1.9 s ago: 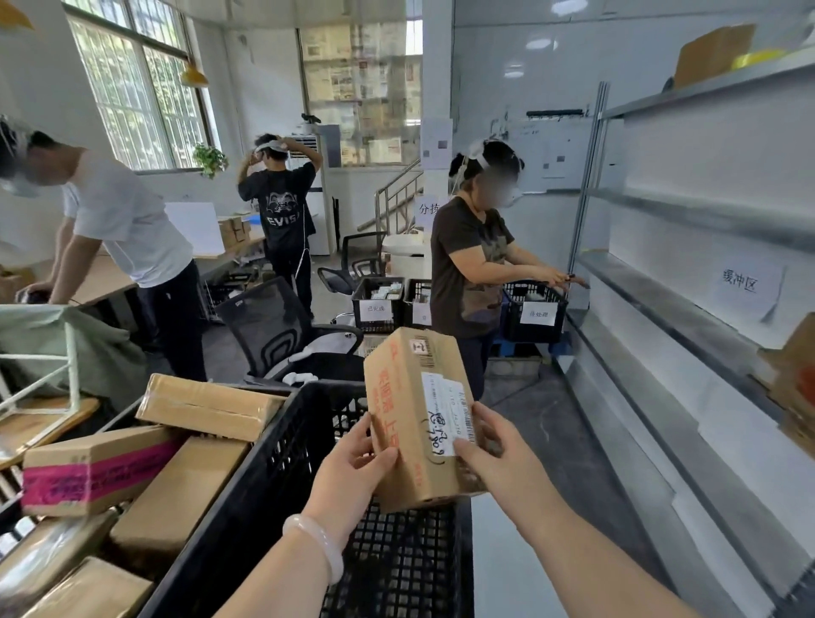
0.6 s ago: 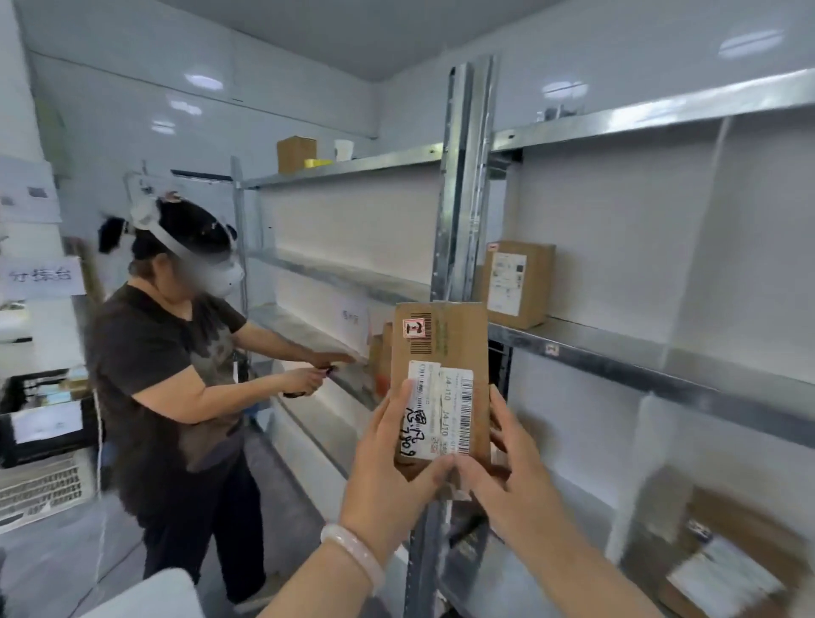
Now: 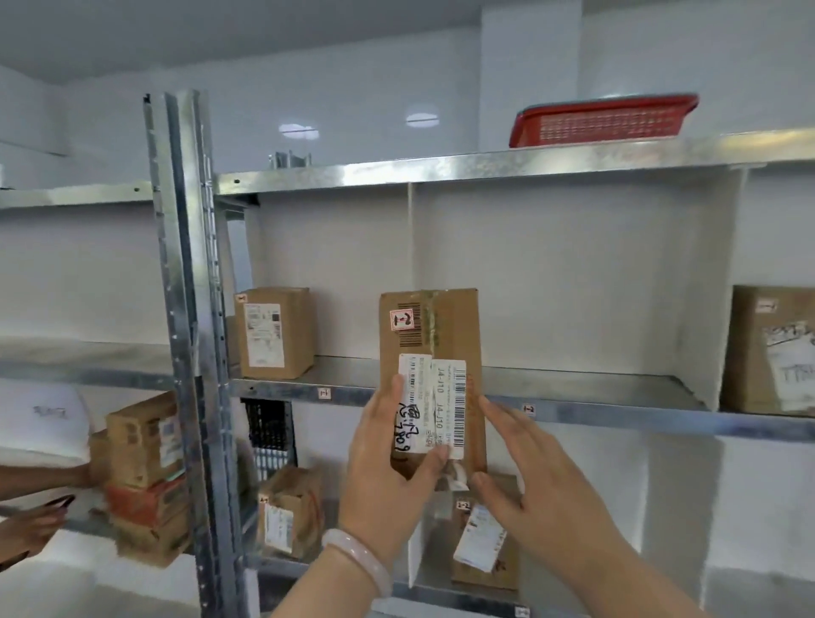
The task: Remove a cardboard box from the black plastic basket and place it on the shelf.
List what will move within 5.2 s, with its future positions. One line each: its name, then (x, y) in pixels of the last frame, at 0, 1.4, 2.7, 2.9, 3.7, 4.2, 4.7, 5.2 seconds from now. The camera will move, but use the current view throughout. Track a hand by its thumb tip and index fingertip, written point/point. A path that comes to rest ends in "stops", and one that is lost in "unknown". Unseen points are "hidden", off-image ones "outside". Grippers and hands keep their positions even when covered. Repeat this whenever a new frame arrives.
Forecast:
cardboard box with red print, sticker 1-2: (432, 382) (470, 331) hidden hidden hidden hidden hidden hidden
left hand: (440, 448)/(401, 379) (469, 373)/(446, 325) unknown
right hand: (467, 475)/(487, 403) (498, 395)/(495, 353) unknown

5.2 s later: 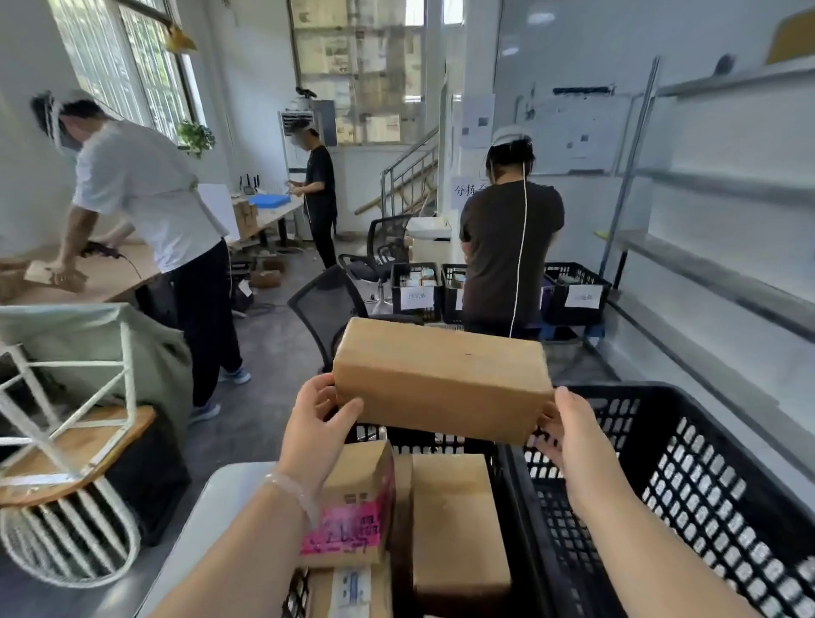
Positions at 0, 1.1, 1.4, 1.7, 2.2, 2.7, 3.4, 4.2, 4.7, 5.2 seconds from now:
long cardboard box marked 7022: (442, 380) (436, 413) (473, 410) (499, 493) (741, 537) hidden hidden hidden hidden hidden
left hand: (358, 397)/(344, 377) (331, 408)/(333, 409) (378, 443)/(364, 424) (471, 479)/(443, 376) (717, 493)/(657, 366) unknown
right hand: (558, 390)/(535, 388) (533, 438)/(558, 404) (547, 431)/(597, 394) (575, 416)/(626, 376) outside unknown

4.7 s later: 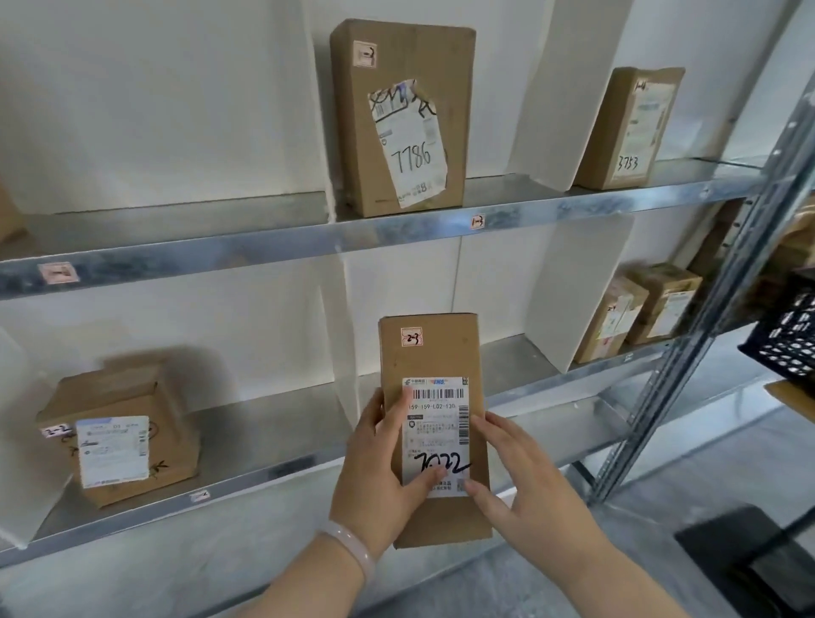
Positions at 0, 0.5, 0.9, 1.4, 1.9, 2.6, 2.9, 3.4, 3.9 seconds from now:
long cardboard box marked 7022: (436, 429) (449, 353) (420, 337) (401, 346) (392, 352) (404, 349) (404, 349) hidden hidden
left hand: (445, 468)/(404, 387) (453, 385)/(428, 329) (420, 373)/(399, 323) (413, 389)/(361, 348) (403, 394)/(377, 374) (374, 487)/(331, 451) outside unknown
right hand: (463, 479)/(471, 414) (501, 395)/(502, 345) (485, 387)/(480, 344) (471, 397)/(463, 357) (467, 402)/(459, 362) (404, 469)/(376, 419) outside unknown

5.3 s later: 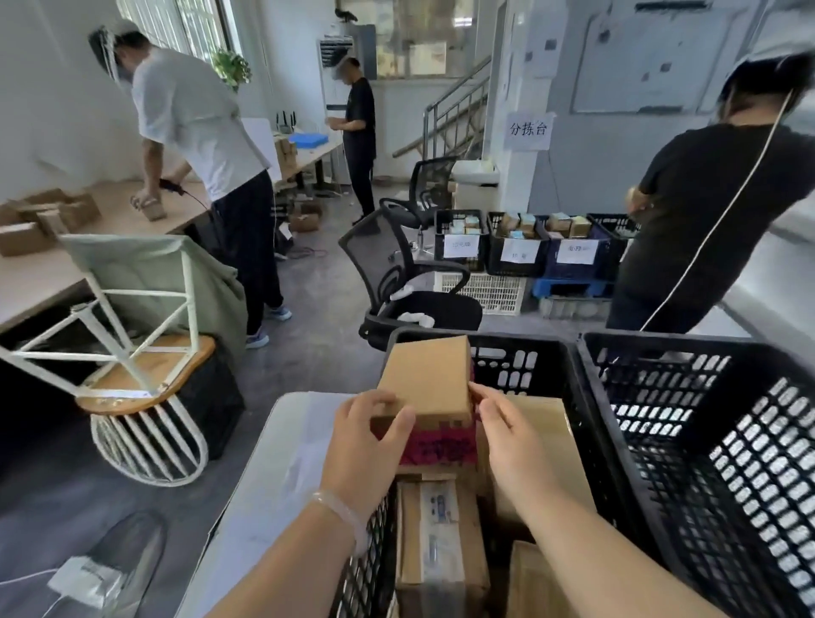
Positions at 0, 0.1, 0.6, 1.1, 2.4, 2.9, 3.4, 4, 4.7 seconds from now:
cardboard box with pink tape: (428, 401) (438, 381) (488, 353) (536, 378) (733, 442) hidden hidden hidden hidden
left hand: (412, 408)/(398, 399) (426, 395)/(401, 380) (437, 377)/(455, 369) (502, 399)/(478, 357) (708, 396)/(664, 351) unknown
right hand: (482, 396)/(464, 380) (486, 392)/(471, 370) (561, 373)/(579, 338) (551, 420)/(606, 361) outside unknown

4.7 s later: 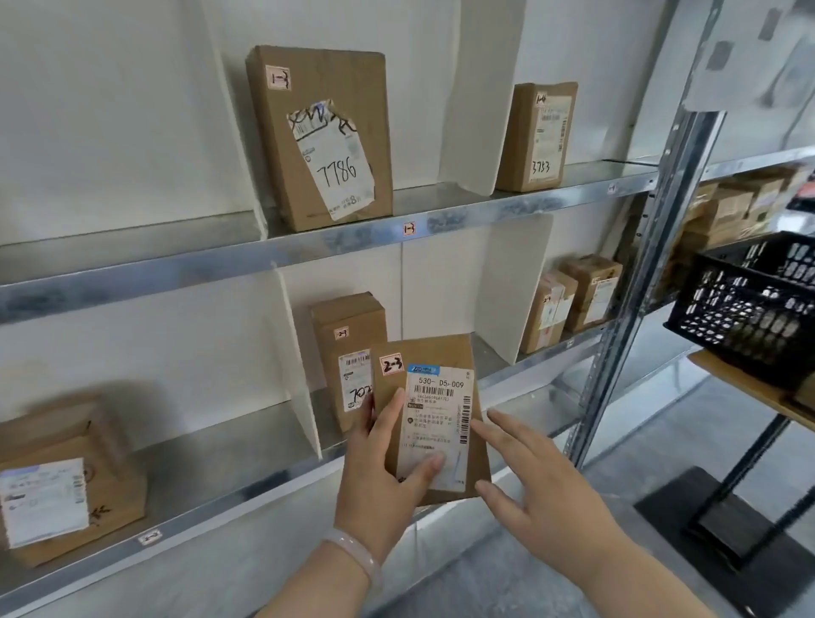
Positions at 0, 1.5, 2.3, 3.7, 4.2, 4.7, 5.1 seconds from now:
cardboard box with pink tape: (428, 418) (444, 334) (452, 329) hidden hidden hidden hidden
left hand: (438, 457)/(402, 395) (449, 379)/(405, 352) (454, 407)/(420, 381) unknown
right hand: (475, 486)/(470, 424) (495, 381)/(480, 356) (479, 399)/(461, 373) unknown

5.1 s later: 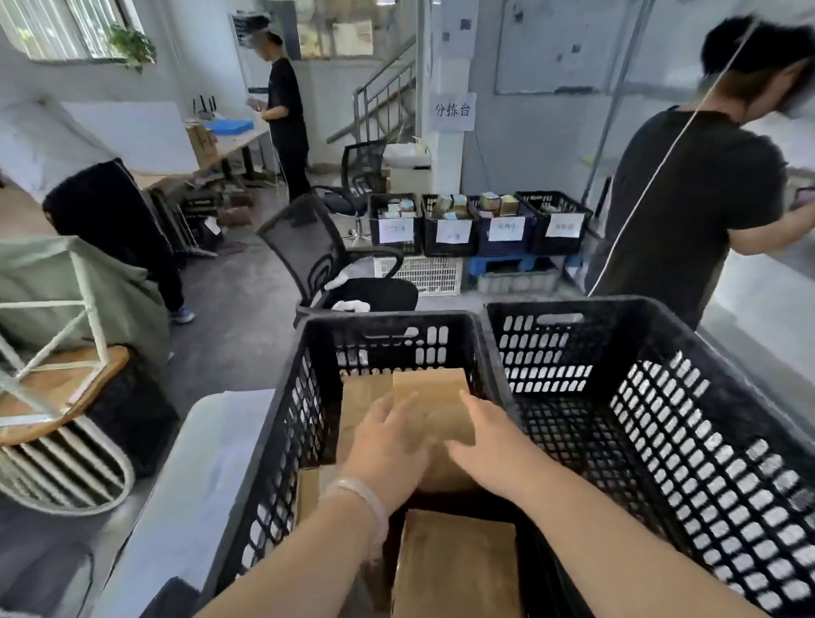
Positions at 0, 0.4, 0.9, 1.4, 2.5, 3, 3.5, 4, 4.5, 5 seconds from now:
cardboard box marked 0325: (433, 424) (427, 415) (392, 352) (417, 361) (428, 374) (423, 425) (689, 383) outside hidden outside
left hand: (428, 435)/(411, 386) (417, 436)/(406, 384) (423, 384)/(367, 320) (374, 368)/(381, 341) (399, 375)/(317, 323) (426, 415)/(422, 336) (674, 386)/(622, 278) outside unknown
right hand: (440, 437)/(461, 382) (438, 412)/(465, 384) (429, 371)/(413, 341) (452, 373)/(451, 364) (468, 386)/(523, 335) (472, 360)/(491, 314) (727, 408)/outside unknown

